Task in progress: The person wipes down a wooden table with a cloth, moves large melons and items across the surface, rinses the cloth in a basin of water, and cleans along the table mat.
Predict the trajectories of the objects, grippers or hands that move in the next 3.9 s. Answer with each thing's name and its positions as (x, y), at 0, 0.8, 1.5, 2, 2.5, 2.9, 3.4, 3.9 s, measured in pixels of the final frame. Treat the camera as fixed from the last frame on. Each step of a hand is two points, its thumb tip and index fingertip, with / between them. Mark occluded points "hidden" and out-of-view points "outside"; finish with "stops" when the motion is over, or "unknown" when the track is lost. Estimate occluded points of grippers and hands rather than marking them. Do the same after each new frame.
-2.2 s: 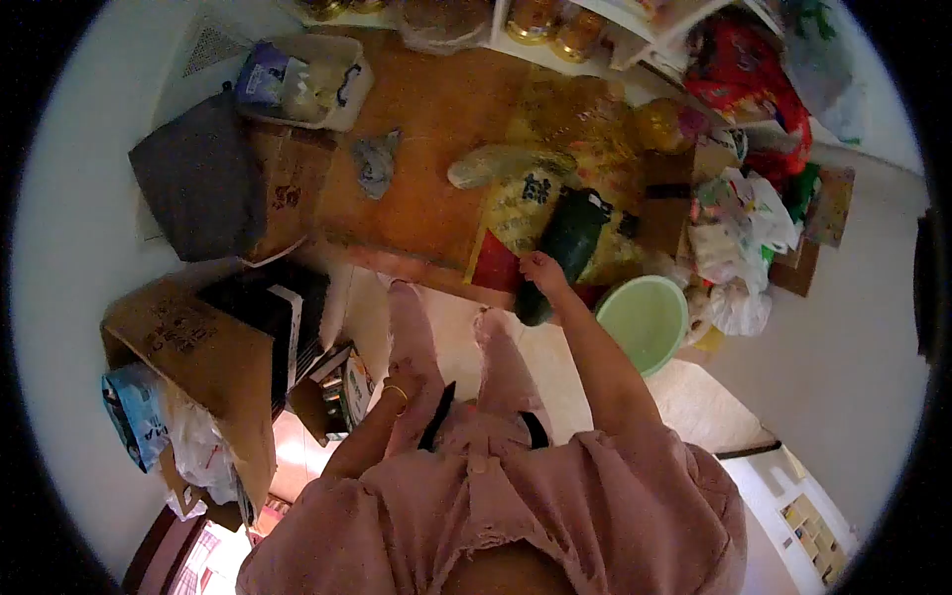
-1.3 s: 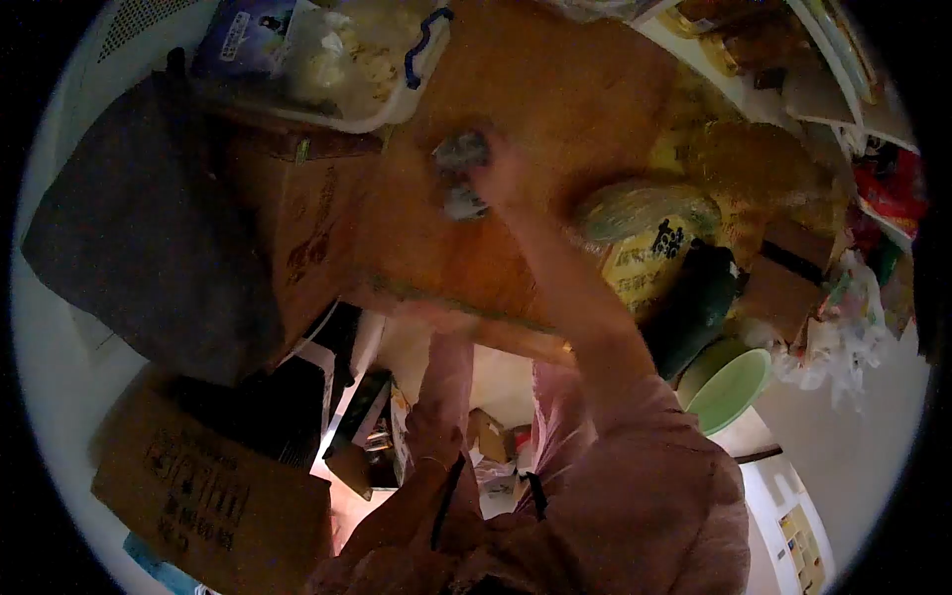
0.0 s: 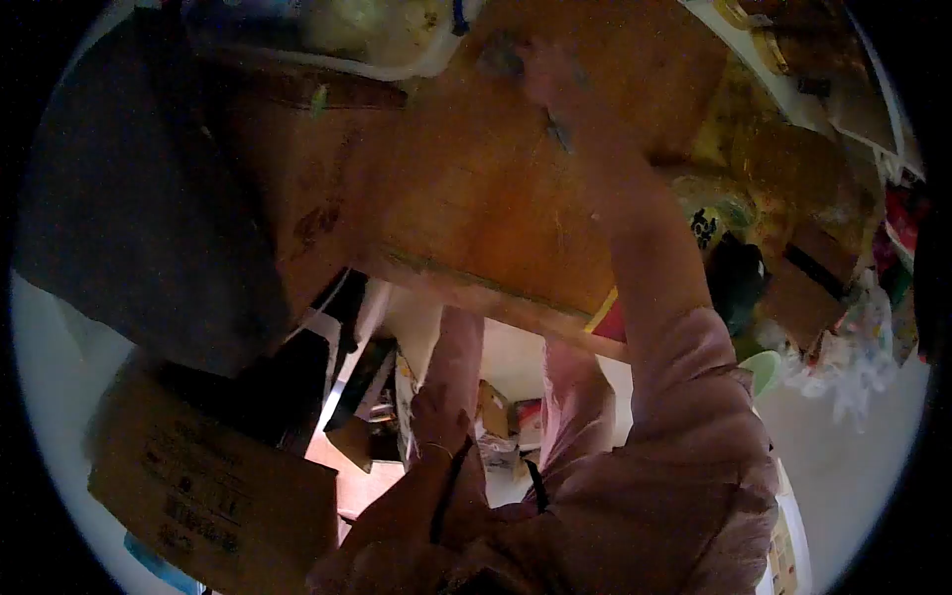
grey cleaning cloth: (513, 62) (533, 329) (418, 164) (417, 237) (562, 369) (572, 285) (520, 394) (610, 277)
left hand: (462, 414)/(441, 385) (471, 417)/(452, 390) (468, 416)/(449, 388) (490, 424)/(470, 399) (495, 438)/(473, 419) (473, 439)/(454, 419) stops
right hand: (518, 73)/(510, 45) (541, 338)/(531, 307) (412, 203)/(413, 175) (398, 289)/(387, 273) (538, 380)/(537, 368) (591, 261)/(595, 217) (520, 397)/(512, 384) (604, 285)/(620, 264)

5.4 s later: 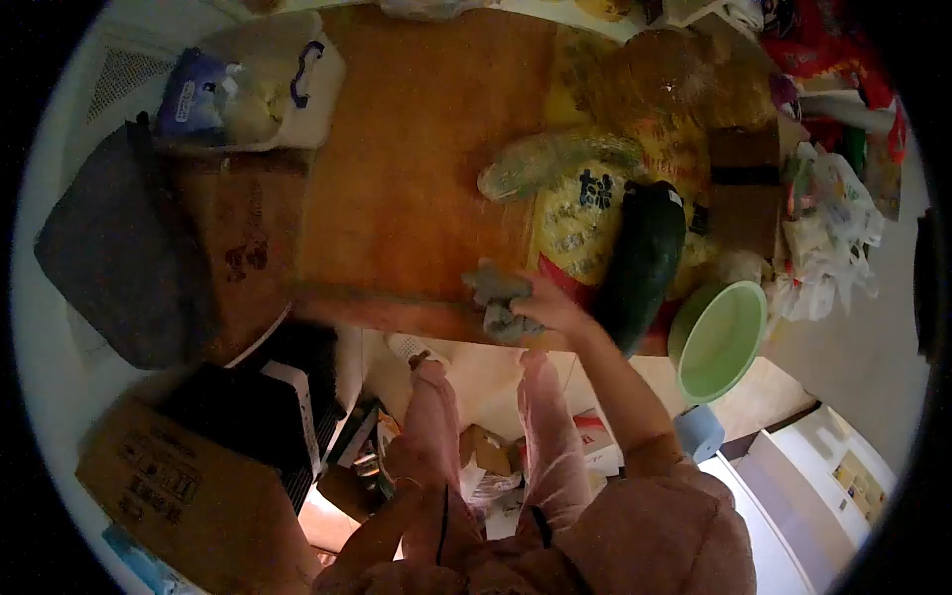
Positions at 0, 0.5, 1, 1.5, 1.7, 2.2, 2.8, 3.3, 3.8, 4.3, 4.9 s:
grey cleaning cloth: (500, 299) (556, 51) (504, 51) (415, 334) (471, 389) (473, 57) (379, 111) (435, 394) (537, 238) (497, 399) (556, 353)
left hand: (426, 443)/(401, 434) (369, 231)/(343, 203) (371, 239)/(343, 215) (369, 240)/(344, 217) (368, 233)/(344, 208) (373, 246)/(346, 218) (374, 237)/(348, 216) (366, 235)/(355, 213) (378, 240)/(369, 222) (500, 237)/(483, 202) (536, 189)/(513, 145)
right hand: (511, 310)/(497, 281) (566, 53)/(586, 31) (502, 44)/(514, 47) (431, 342)/(423, 331) (470, 394)/(469, 389) (489, 47)/(501, 36) (387, 134)/(385, 109) (440, 400)/(441, 397) (540, 248)/(548, 223) (505, 416)/(500, 394) (560, 373)/(567, 347)

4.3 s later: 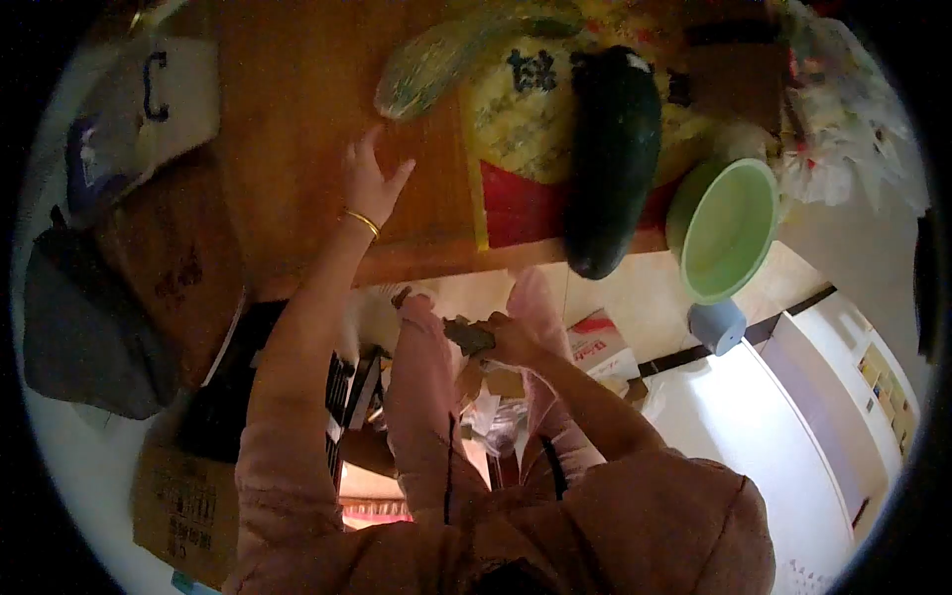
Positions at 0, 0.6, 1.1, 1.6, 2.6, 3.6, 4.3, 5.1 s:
grey cleaning cloth: (470, 338) (509, 281) (504, 285) (491, 237) hidden (431, 148) (626, 257) (576, 289)
long plastic-wrapped gourd: (454, 48) (446, 52) (271, 143) (254, 157) stops
large dark green winter melon: (613, 159) (613, 159) (613, 159) (613, 159) (469, 146) (342, 167) (344, 166) (330, 159)
left hand: (414, 158)/(383, 125) (445, 89)/(405, 48) (280, 169)/(238, 161) (410, 149)/(380, 127) (469, 164)/(411, 130) (365, 126)/(323, 99) (363, 138)/(333, 100) (362, 133)/(333, 94)
right hand: (482, 356)/(473, 331) (527, 303)/(530, 269) (524, 310)/(523, 273) (535, 265)/(539, 230) (509, 184)/(526, 150) (451, 170)/(445, 128) (622, 270)/(643, 250) (574, 297)/(575, 278)

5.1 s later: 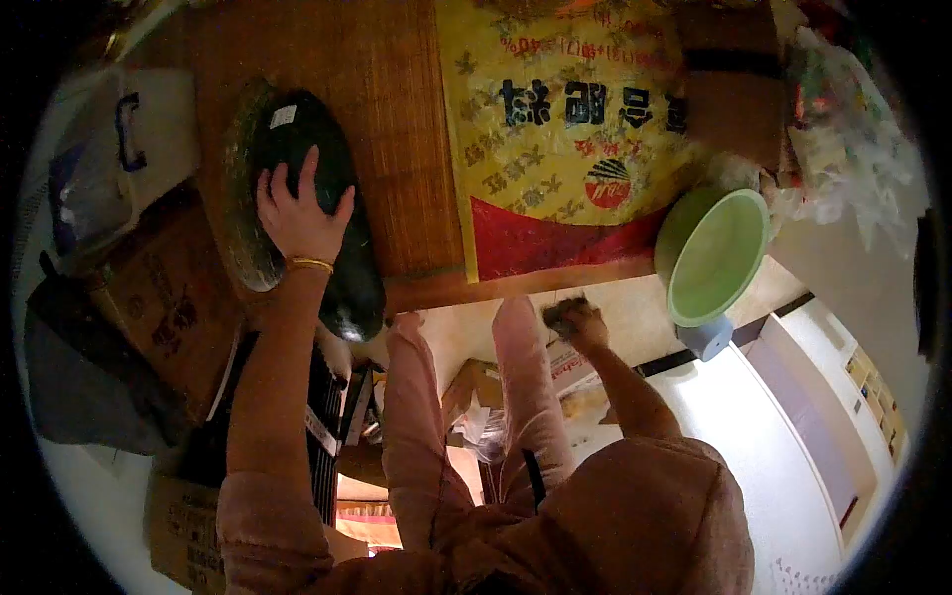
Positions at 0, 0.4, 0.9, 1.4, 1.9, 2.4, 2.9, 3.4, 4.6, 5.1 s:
grey cleaning cloth: (564, 315) (480, 78) (531, 310) (584, 136) (559, 115) stops
large dark green winter melon: (318, 213) (315, 221) (306, 216) (295, 215) (292, 217) (291, 218) (285, 223) (287, 221) (294, 210) (291, 214)
left hand: (349, 185)/(316, 147) (344, 186)/(312, 151) (340, 188)/(308, 150) (332, 194)/(299, 154) (334, 196)/(298, 154) (333, 200)/(297, 160) (328, 201)/(294, 161) (329, 202)/(296, 161) (334, 192)/(303, 154) (331, 194)/(301, 154)
right hand: (561, 326)/(563, 307) (484, 91)/(473, 57) (524, 313)/(524, 288) (611, 151)/(629, 114) outside outside unknown

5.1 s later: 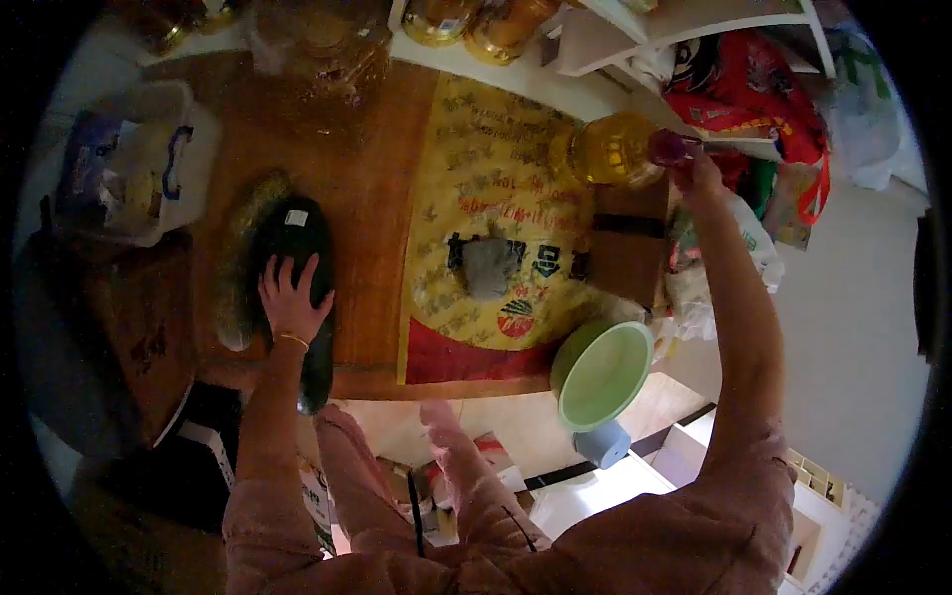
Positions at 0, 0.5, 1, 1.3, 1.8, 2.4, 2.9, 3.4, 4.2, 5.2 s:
grey cleaning cloth: (488, 265) (488, 265) (488, 265) (479, 259) (490, 434) (474, 117) (581, 172) (504, 453) (443, 381) (458, 423)
yellow oil jug with purple cap: (617, 152) (513, 124) (439, 92) (440, 104) (440, 104) (440, 104) (440, 104) (440, 104) hidden hidden
yellow and red printed sack: (498, 231) (498, 231) (498, 231) (498, 231) (498, 231) (498, 231) (498, 231) (498, 231) (498, 231) (490, 269)
left hand: (325, 292)/(314, 257) (327, 293)/(313, 260) (327, 290)/(316, 257) (332, 291)/(324, 258) (335, 289)/(323, 257) (329, 289)/(320, 255) (329, 292)/(318, 257) (336, 289)/(324, 256) (336, 292)/(325, 260) (417, 330)/(398, 322)
right hand: (688, 142)/(679, 143) (608, 58)/(601, 59) (541, 58)/(537, 60) (470, 273)/(500, 245) (490, 428)/(504, 415) (467, 143)/(474, 126) (559, 195)/(577, 186) (508, 433)/(515, 435) (415, 408)/(415, 390) (469, 441)/(469, 419)

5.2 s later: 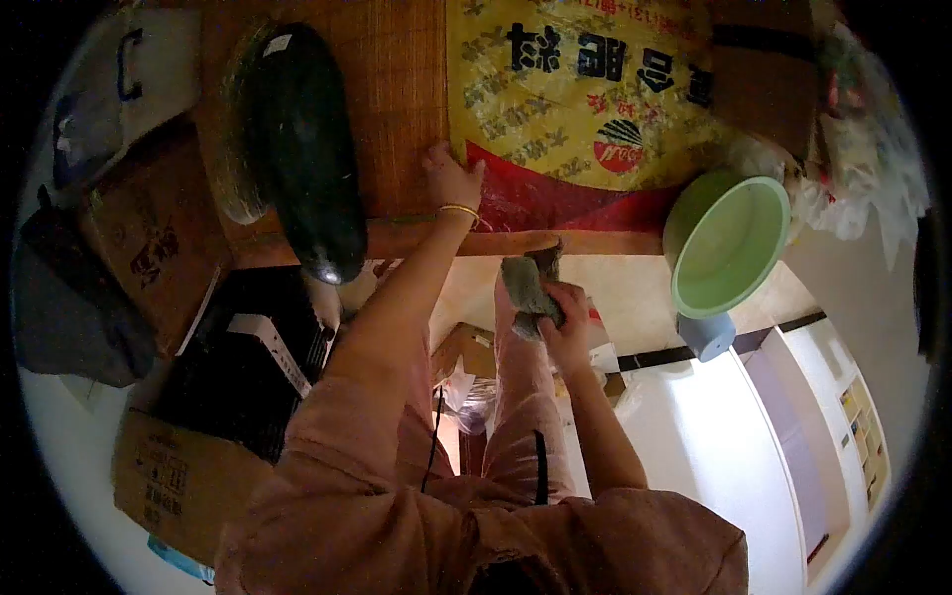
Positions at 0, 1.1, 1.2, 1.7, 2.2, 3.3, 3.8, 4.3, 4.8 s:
grey cleaning cloth: (528, 293) (475, 145) (462, 248) (448, 5) (459, 342) (585, 340) (498, 54) (633, 324) (519, 272)
yellow and red printed sack: (580, 82) (621, 89) stops
left hand: (477, 160)/(450, 151) (343, 75)/(325, 41) (333, 94)/(318, 60) (315, 98)/(311, 68) (305, 92)/(302, 63) (314, 97)/(315, 69) (316, 95)/(321, 68) (325, 98)/(326, 70) (416, 223)/(418, 222)
right hand: (545, 321)/(546, 288) (486, 165)/(491, 142) (474, 249)/(475, 233) (437, 19)/outside (454, 325)/(446, 309) (584, 319)/(602, 306) (468, 82)/(471, 49) (628, 328)/(644, 313) (530, 297)/(540, 263)

